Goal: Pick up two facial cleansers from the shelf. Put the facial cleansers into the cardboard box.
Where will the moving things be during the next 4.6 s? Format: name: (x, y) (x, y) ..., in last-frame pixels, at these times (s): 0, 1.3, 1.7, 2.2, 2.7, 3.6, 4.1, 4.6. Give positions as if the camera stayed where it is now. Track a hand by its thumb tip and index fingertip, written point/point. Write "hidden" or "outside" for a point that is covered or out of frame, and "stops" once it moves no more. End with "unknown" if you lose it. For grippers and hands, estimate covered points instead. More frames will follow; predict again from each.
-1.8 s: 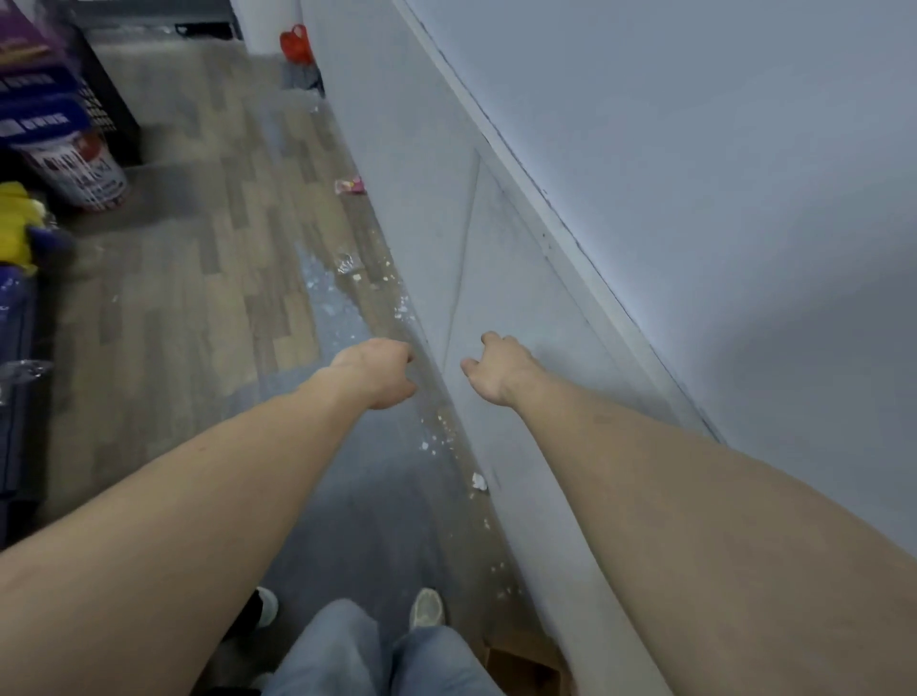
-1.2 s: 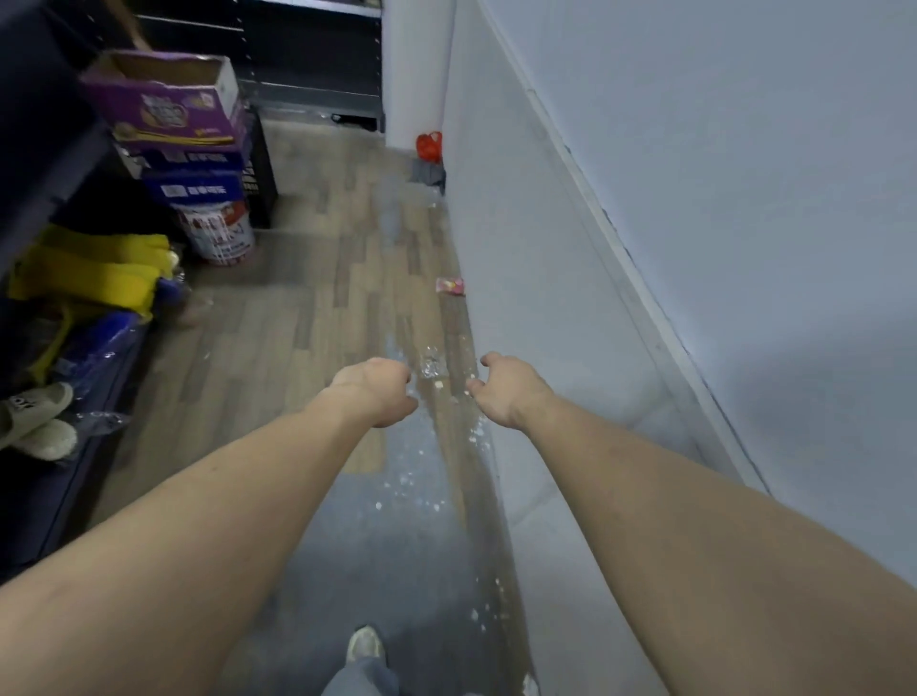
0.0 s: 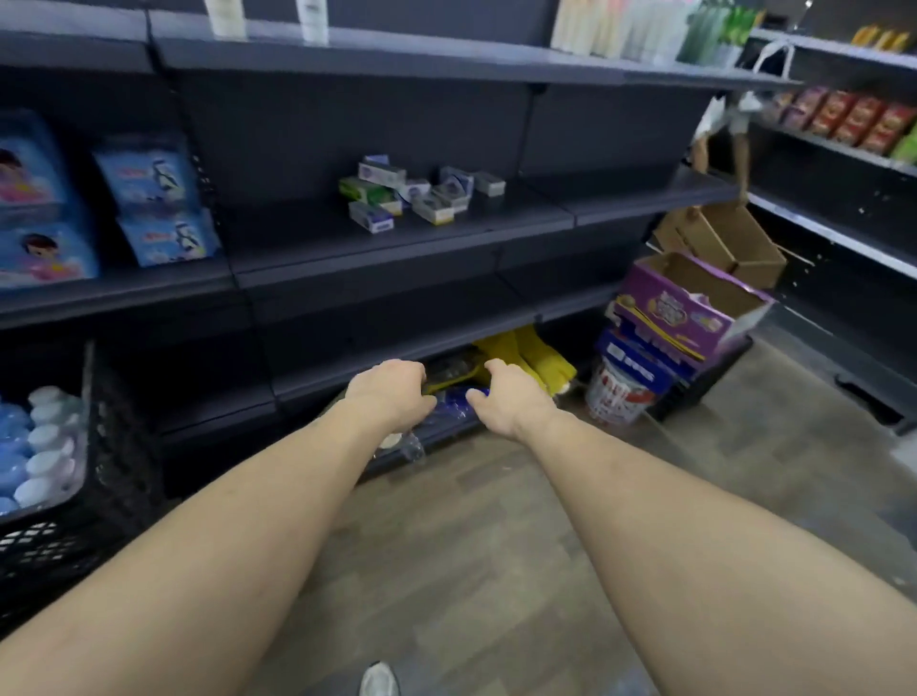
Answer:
pink pastel-patterned cleanser tube: (225, 17) outside outside outside (617, 64) (781, 281) (805, 263) (796, 244)
bright green cleanser tube with white base: (312, 20) outside outside outside (674, 95) (831, 301) (849, 277) (850, 246)
left hand: (434, 393)/(422, 383) (250, 10)/outside (243, 1)/outside (370, 11)/outside (594, 135)/(595, 76) (762, 320)/(757, 291) (787, 298)/(777, 281) (779, 282)/(760, 268)
right hand: (472, 386)/(488, 364) (309, 4)/outside (305, 8)/outside (441, 23)/outside (648, 159)/(685, 144) (789, 340)/(817, 340) (817, 312)/(842, 312) (820, 283)/(831, 281)

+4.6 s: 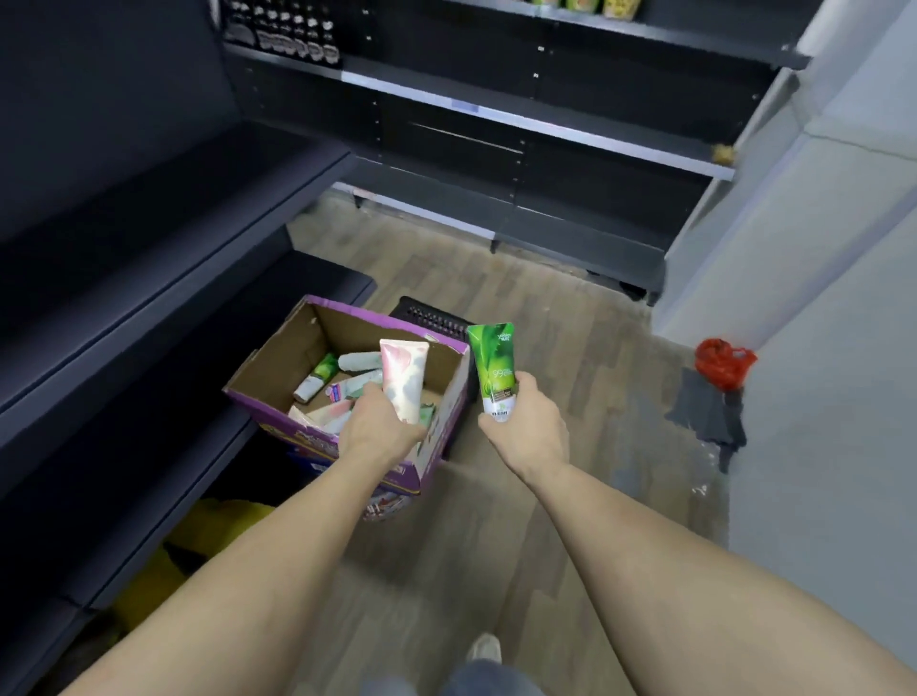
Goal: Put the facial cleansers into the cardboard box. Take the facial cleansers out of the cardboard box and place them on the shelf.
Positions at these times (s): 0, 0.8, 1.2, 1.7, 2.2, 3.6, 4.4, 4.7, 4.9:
pink pastel-patterned cleanser tube: (403, 380) (310, 363) (324, 399) (334, 408) (335, 414) (269, 349) outside outside outside
bright green cleanser tube with white base: (494, 369) (362, 317) (351, 353) (353, 367) (350, 367) (291, 301) (98, 85) outside outside
left hand: (426, 427)/(388, 396) (347, 374)/(309, 383) (356, 402)/(325, 420) (363, 407)/(338, 425) (366, 408)/(341, 429) (313, 348)/(276, 371) (89, 202)/outside outside outside
right hand: (489, 412)/(508, 383) (374, 348)/(376, 332) (370, 374)/(368, 361) (369, 374)/(367, 366) (375, 372)/(366, 371) (315, 338)/(314, 317) (137, 192)/(128, 148) (48, 5)/outside outside

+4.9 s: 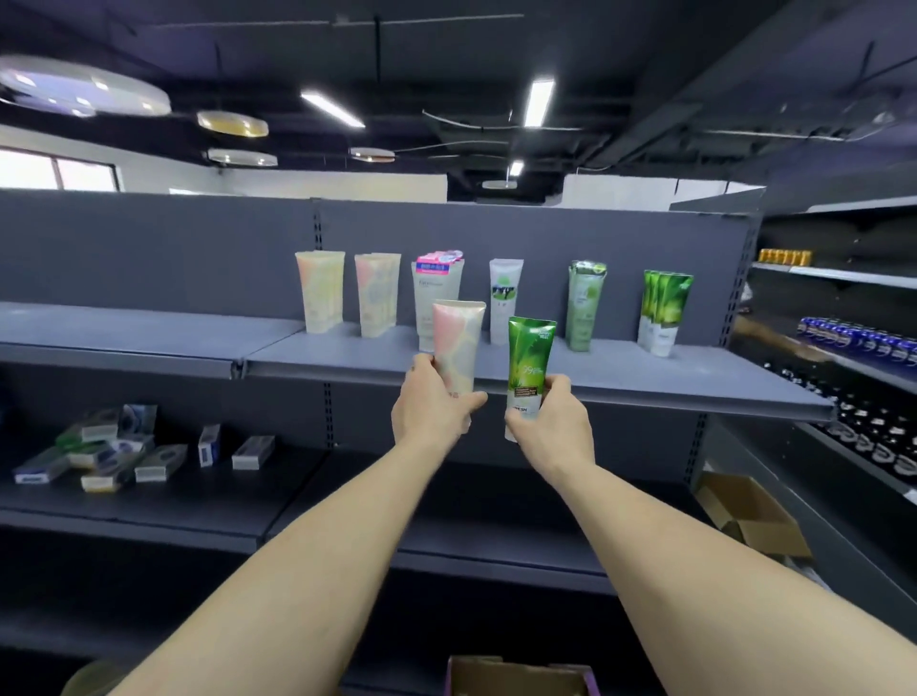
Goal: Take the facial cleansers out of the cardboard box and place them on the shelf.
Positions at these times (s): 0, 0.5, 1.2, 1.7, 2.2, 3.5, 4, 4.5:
pink pastel-patterned cleanser tube: (457, 347) (527, 320) (571, 304) (618, 307) (621, 306) (527, 314) (332, 349) (83, 380)
bright green cleanser tube with white base: (529, 367) (593, 337) (632, 312) (672, 313) (675, 310) (675, 319) stops
left hand: (484, 393)/(441, 370) (557, 362)/(513, 338) (597, 341)/(561, 322) (649, 339)/(613, 323) (646, 338)/(614, 319) (568, 350)/(523, 331) (382, 394)/(320, 379) (130, 445)/(32, 415)
right hand: (515, 411)/(537, 389) (580, 377)/(598, 360) (626, 349)/(642, 333) (670, 344)/(683, 331) (673, 348)/(686, 332) (563, 347)/(560, 340) (398, 395)/(401, 375) (187, 434)/(210, 407)

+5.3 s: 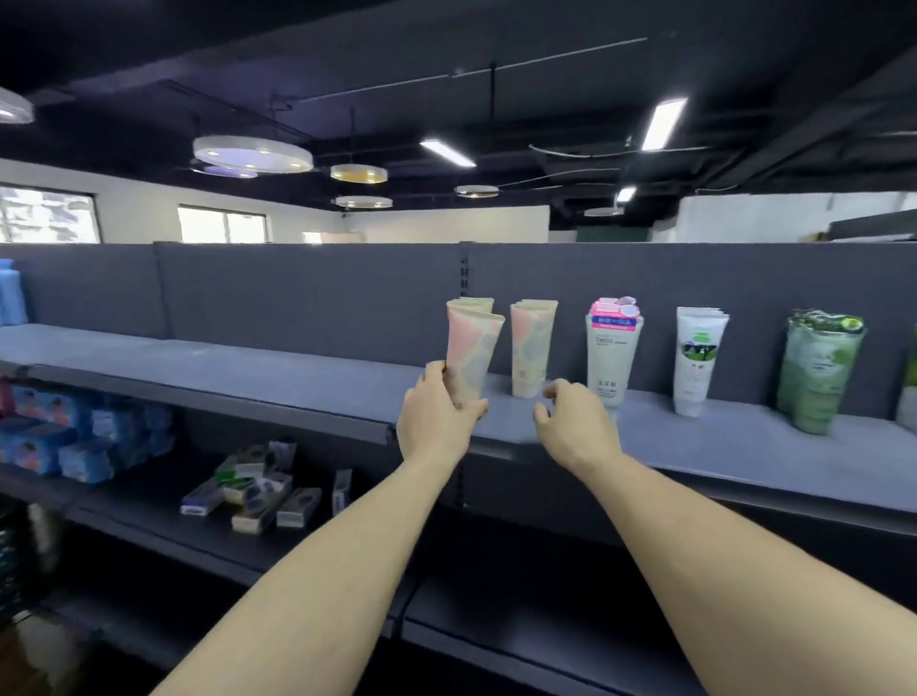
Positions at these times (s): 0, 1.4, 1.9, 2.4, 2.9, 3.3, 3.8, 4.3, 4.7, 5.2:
pink pastel-patterned cleanser tube: (470, 356) (526, 347) stops
left hand: (485, 399)/(450, 369) (537, 382)/(503, 363) (525, 406)/(517, 403) (543, 544)/(542, 545) outside outside outside outside outside outside
right hand: (547, 402)/(549, 395) (552, 391)/(560, 383) (579, 424)/(581, 412) (606, 564)/(610, 548) outside outside outside outside outside outside

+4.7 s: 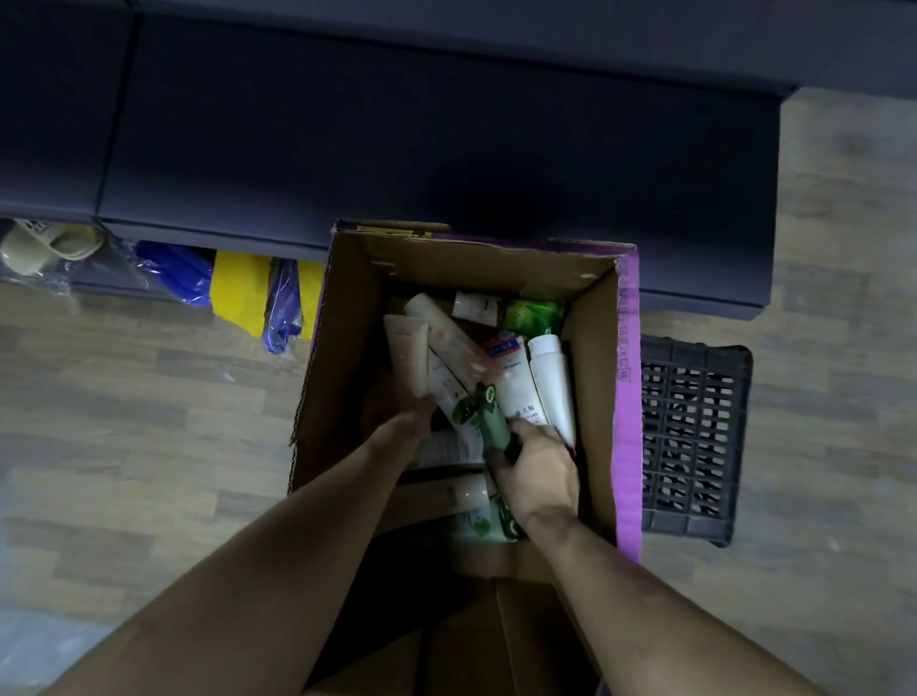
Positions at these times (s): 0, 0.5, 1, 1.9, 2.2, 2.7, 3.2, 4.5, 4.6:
yellow and peach cleanser tube: (408, 356) (442, 377) (436, 409) (248, 469) hidden hidden hidden hidden hidden
pale green cleanser tube: (493, 425) (512, 417) (511, 436) (547, 475) hidden hidden hidden hidden hidden
left hand: (438, 389)/(380, 373) (459, 420)/(428, 408) (447, 444)/(420, 423) (354, 614)/(300, 467) unknown
right hand: (494, 448)/(504, 421) (496, 417)/(515, 427) (486, 417)/(495, 428) (502, 612)/(571, 555) unknown

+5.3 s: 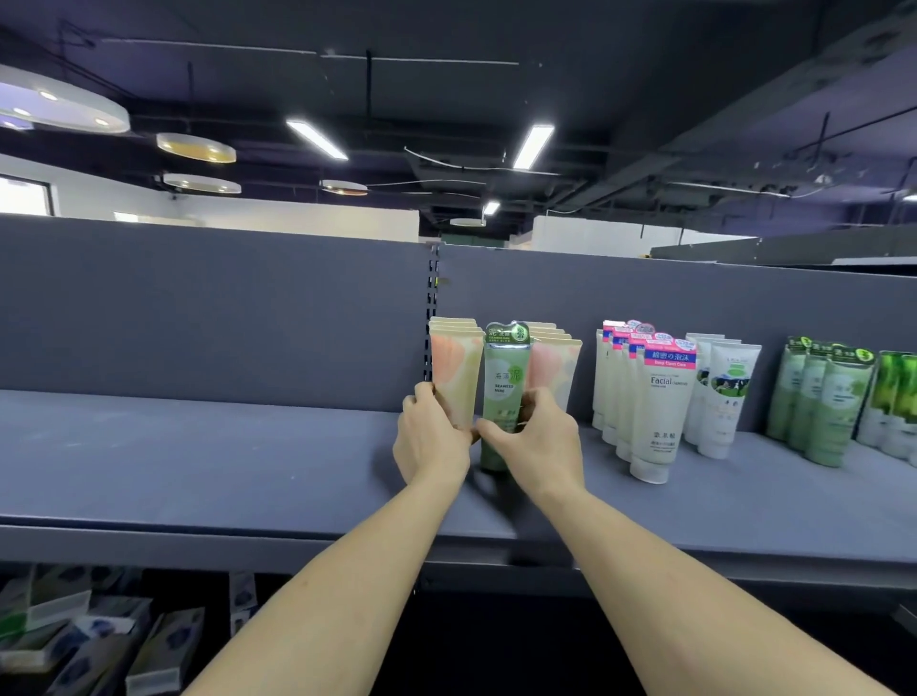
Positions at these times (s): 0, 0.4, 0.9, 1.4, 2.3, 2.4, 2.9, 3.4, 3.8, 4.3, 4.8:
pale green cleanser tube: (503, 393) (503, 396) (527, 404) (665, 455) outside outside outside outside (904, 416) (873, 409) (901, 414)
left hand: (476, 422)/(436, 397) (469, 427)/(436, 400) (475, 445)/(420, 408) (507, 516)/(499, 496) (890, 637)/(852, 603) outside/(891, 600) outside/(867, 535) (877, 474)/(841, 454) (841, 455)/(812, 441) (828, 458)/(804, 441) (862, 481)/(832, 458)
right hand: (479, 423)/(510, 406) (477, 428)/(509, 410) (506, 433)/(536, 417) (629, 486)/(668, 472) outside outside outside outside (878, 439)/(905, 431) (850, 437)/(876, 429) (911, 459)/outside

